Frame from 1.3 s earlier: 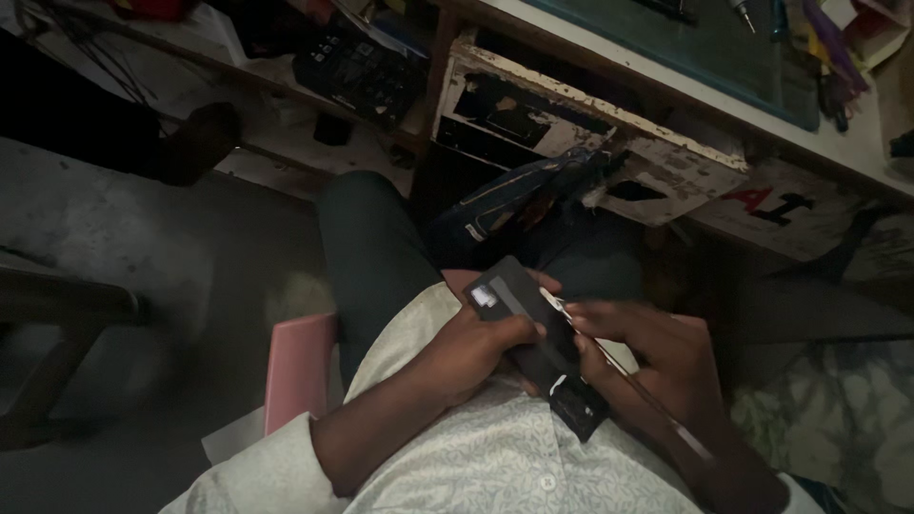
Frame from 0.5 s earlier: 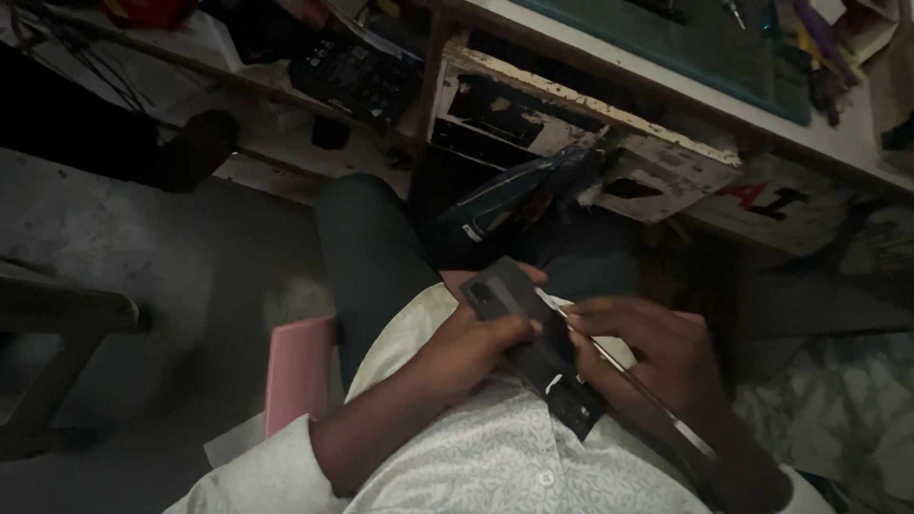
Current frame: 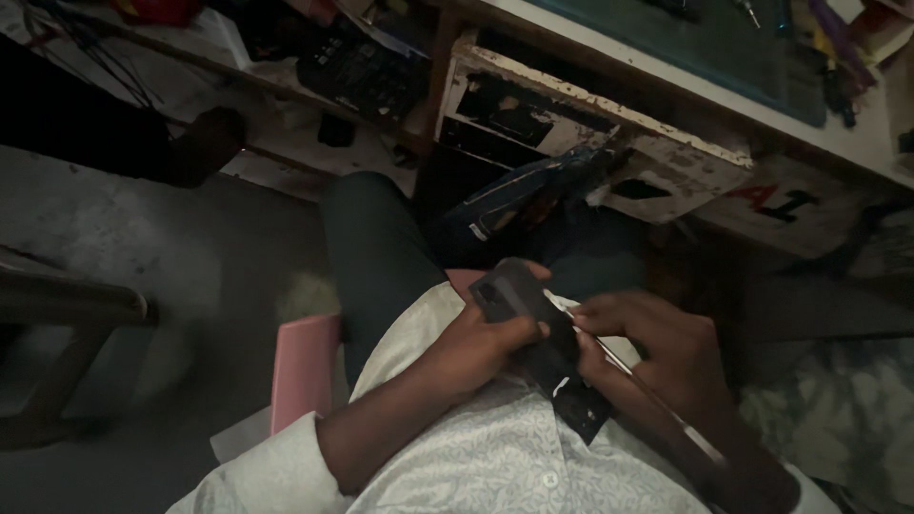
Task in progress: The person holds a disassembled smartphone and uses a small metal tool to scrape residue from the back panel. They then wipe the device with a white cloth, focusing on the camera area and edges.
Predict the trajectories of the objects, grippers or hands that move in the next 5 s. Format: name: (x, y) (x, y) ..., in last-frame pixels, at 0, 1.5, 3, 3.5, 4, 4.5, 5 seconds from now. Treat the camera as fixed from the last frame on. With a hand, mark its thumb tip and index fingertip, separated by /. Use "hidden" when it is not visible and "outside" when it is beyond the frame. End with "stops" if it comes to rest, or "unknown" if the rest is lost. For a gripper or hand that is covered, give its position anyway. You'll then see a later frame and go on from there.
thin metal scraping tool: (636, 378) (620, 369) (613, 364) (661, 341) (607, 316) (577, 273) (598, 284)
left hand: (539, 330)/(547, 279) (541, 334)/(552, 300) (535, 339)/(545, 311) (535, 339)/(554, 296) (539, 339)/(551, 312) (540, 343)/(548, 323) (544, 344)/(553, 320)
right hand: (579, 345)/(584, 321) (568, 340)/(570, 316) (567, 335)/(568, 312) (609, 305)/(614, 289) (554, 306)/(557, 269) (528, 266)/(530, 253) (545, 274)/(551, 259)

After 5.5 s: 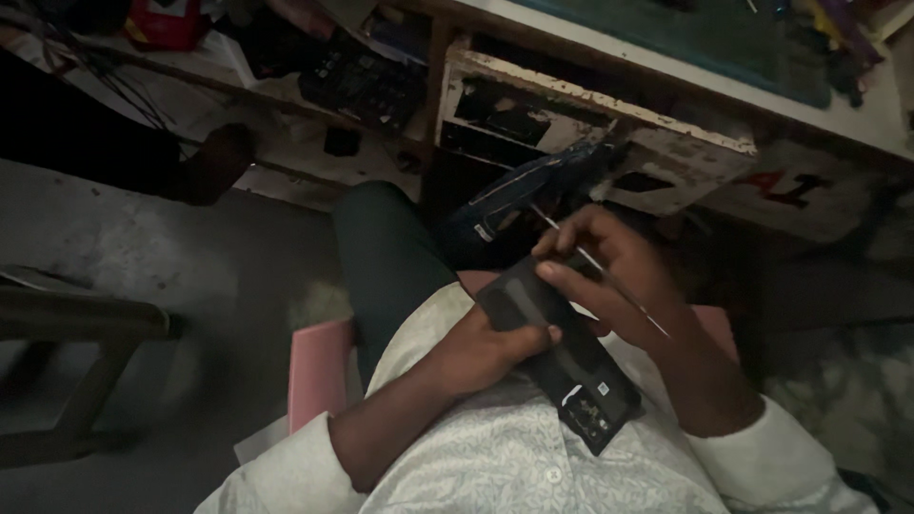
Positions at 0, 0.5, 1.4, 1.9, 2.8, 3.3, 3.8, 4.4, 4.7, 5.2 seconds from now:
black smartphone: (558, 356) (553, 347) (548, 308) (609, 286) (521, 281) (511, 275) (529, 313) (537, 323) stops
thin metal scraping tool: (600, 268) (676, 359) (703, 338) (772, 304) (664, 246) (641, 317) (656, 333) (633, 329) (628, 323) (672, 334)
left hand: (549, 335)/(554, 314) (544, 333)/(570, 279) (529, 291)/(534, 264) (537, 286)/(547, 278) (456, 230)/(562, 227) (469, 259)/(542, 239) (535, 319)/(558, 270) (543, 332)/(561, 277) (542, 332)/(556, 282) (536, 332)/(562, 278)
right hand: (548, 272)/(561, 250) (623, 369)/(631, 339) (644, 322)/(665, 314) (717, 272)/(749, 267) (635, 215)/(624, 202) (583, 305)/(598, 298) (598, 314)/(619, 310) (575, 305)/(597, 295) (568, 299)/(592, 288) (632, 300)/(615, 280)

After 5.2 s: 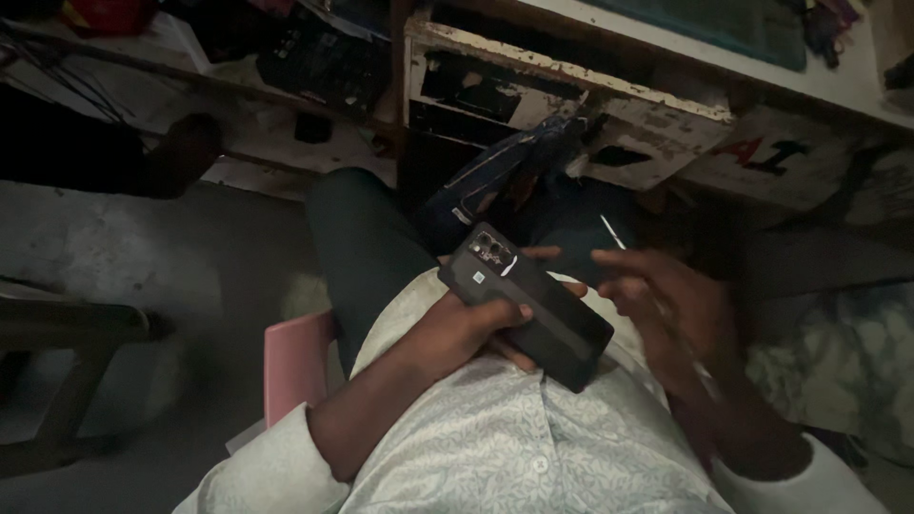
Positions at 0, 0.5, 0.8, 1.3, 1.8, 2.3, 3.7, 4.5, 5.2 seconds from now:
thin metal scraping tool: (660, 307) (656, 356) (648, 353) (655, 357) (647, 350) (649, 352) (648, 350) (692, 377) (676, 361)
left hand: (521, 312)/(547, 255) (523, 307)/(551, 279) (525, 308)/(551, 281) (526, 311)/(553, 283) (528, 311)/(548, 289) (527, 312)/(549, 289) (526, 313)/(547, 286) (525, 316)/(552, 283) (528, 315)/(556, 295)
right hand: (618, 274)/(601, 255) (597, 325)/(591, 299) (599, 333)/(591, 309) (597, 326)/(595, 309) (592, 330)/(587, 305) (591, 330)/(585, 308) (593, 331)/(589, 313) (614, 345)/(615, 338) (608, 337)/(603, 327)

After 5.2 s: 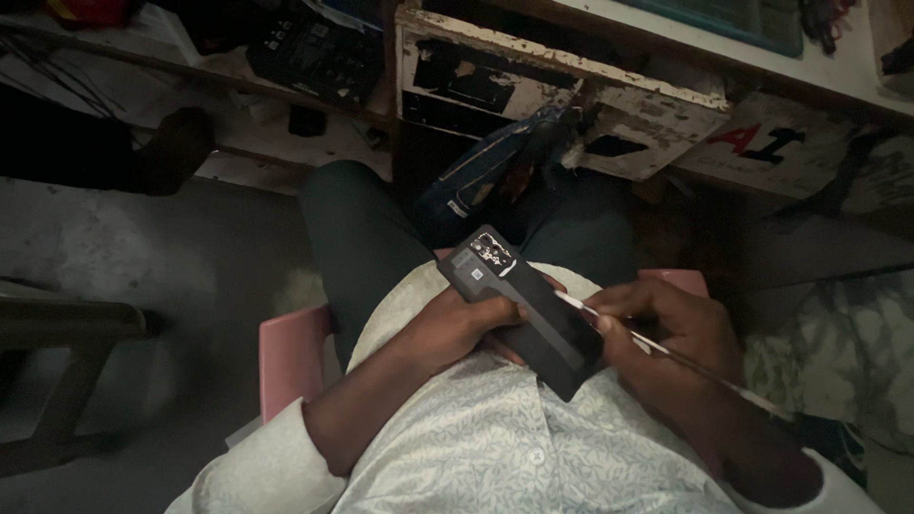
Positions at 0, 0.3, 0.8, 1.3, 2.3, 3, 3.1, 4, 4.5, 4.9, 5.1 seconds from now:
thin metal scraping tool: (671, 354) (686, 366) (673, 363) (686, 371) (681, 368) (694, 368) (690, 359) (675, 362) (680, 368) stops
right hand: (603, 331)/(598, 321) (601, 335)/(611, 331) (601, 332)/(599, 322) (605, 339)/(605, 329) (606, 339)/(603, 329) (614, 339)/(612, 333) (620, 338)/(616, 336) (594, 333)/(598, 325) (604, 339)/(603, 325) (599, 335)/(606, 328) (598, 332)/(606, 330)

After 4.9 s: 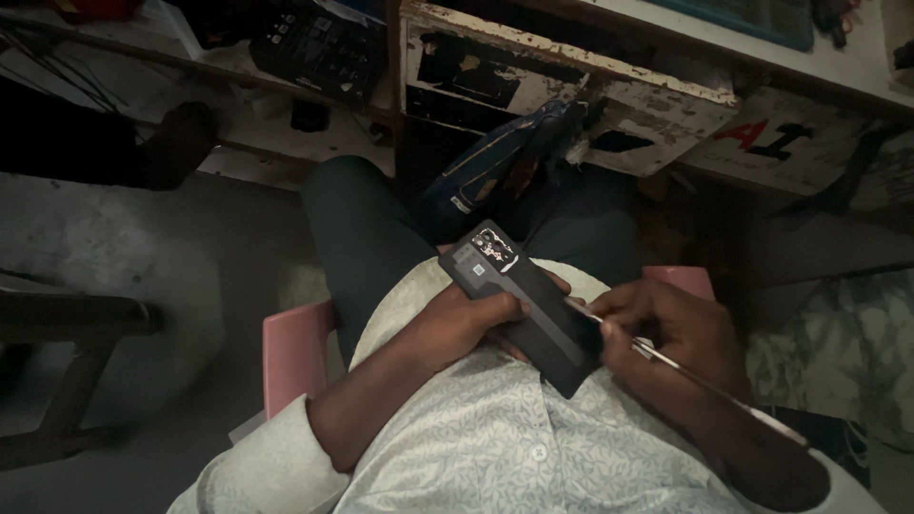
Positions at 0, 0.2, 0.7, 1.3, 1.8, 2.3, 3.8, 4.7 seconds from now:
thin metal scraping tool: (685, 371) (686, 369) (670, 360) (703, 366) (649, 325) (620, 348) (632, 321) (620, 320)
left hand: (523, 304)/(557, 284) (529, 299)/(555, 286) (525, 301)/(550, 283) (515, 301)/(552, 282) (519, 300)/(547, 262) (520, 295)/(542, 270) (523, 300)/(534, 227) (530, 307)/(546, 244)
right hand: (604, 334)/(610, 327) (602, 331)/(610, 329) (602, 328)/(603, 322) (611, 323)/(614, 321) (570, 304)/(572, 298) (566, 305)/(570, 289) (544, 282)/(541, 279) (546, 285)/(547, 286)

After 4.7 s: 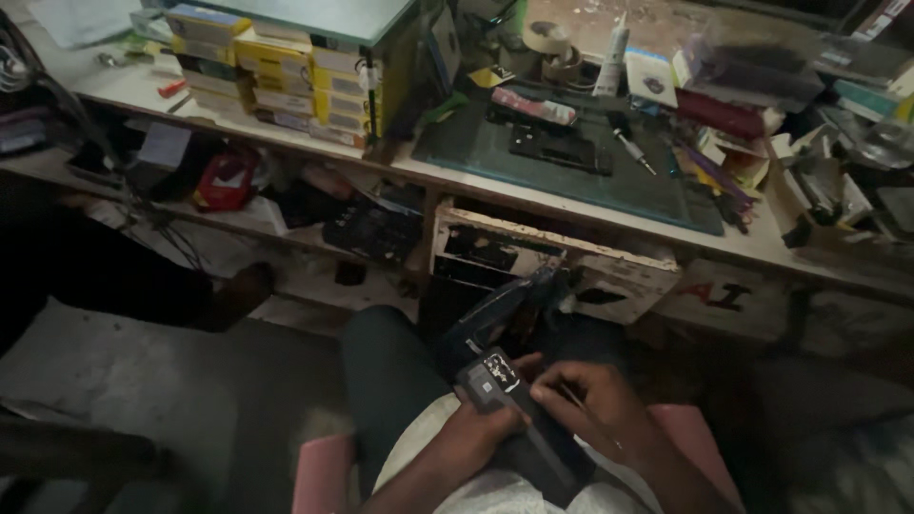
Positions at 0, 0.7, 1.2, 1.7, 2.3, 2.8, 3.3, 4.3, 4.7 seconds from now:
thin metal scraping tool: (600, 425) (594, 419) (588, 399) (657, 407) (597, 423) (586, 421) (595, 419) stops
left hand: (523, 413)/(533, 361) (511, 386)/(526, 369) (518, 394)/(509, 380) (509, 377)/(521, 365) (518, 388)/(521, 367) (517, 395)/(523, 377) (517, 395)/(524, 375) (516, 400)/(522, 382) (517, 400)/(525, 384)
right hand: (536, 396)/(537, 397) (542, 402)/(553, 409) (528, 375)/(551, 387) (612, 369)/(584, 371) (540, 400)/(537, 380) (537, 399)/(530, 378) (540, 397)/(535, 382) stops

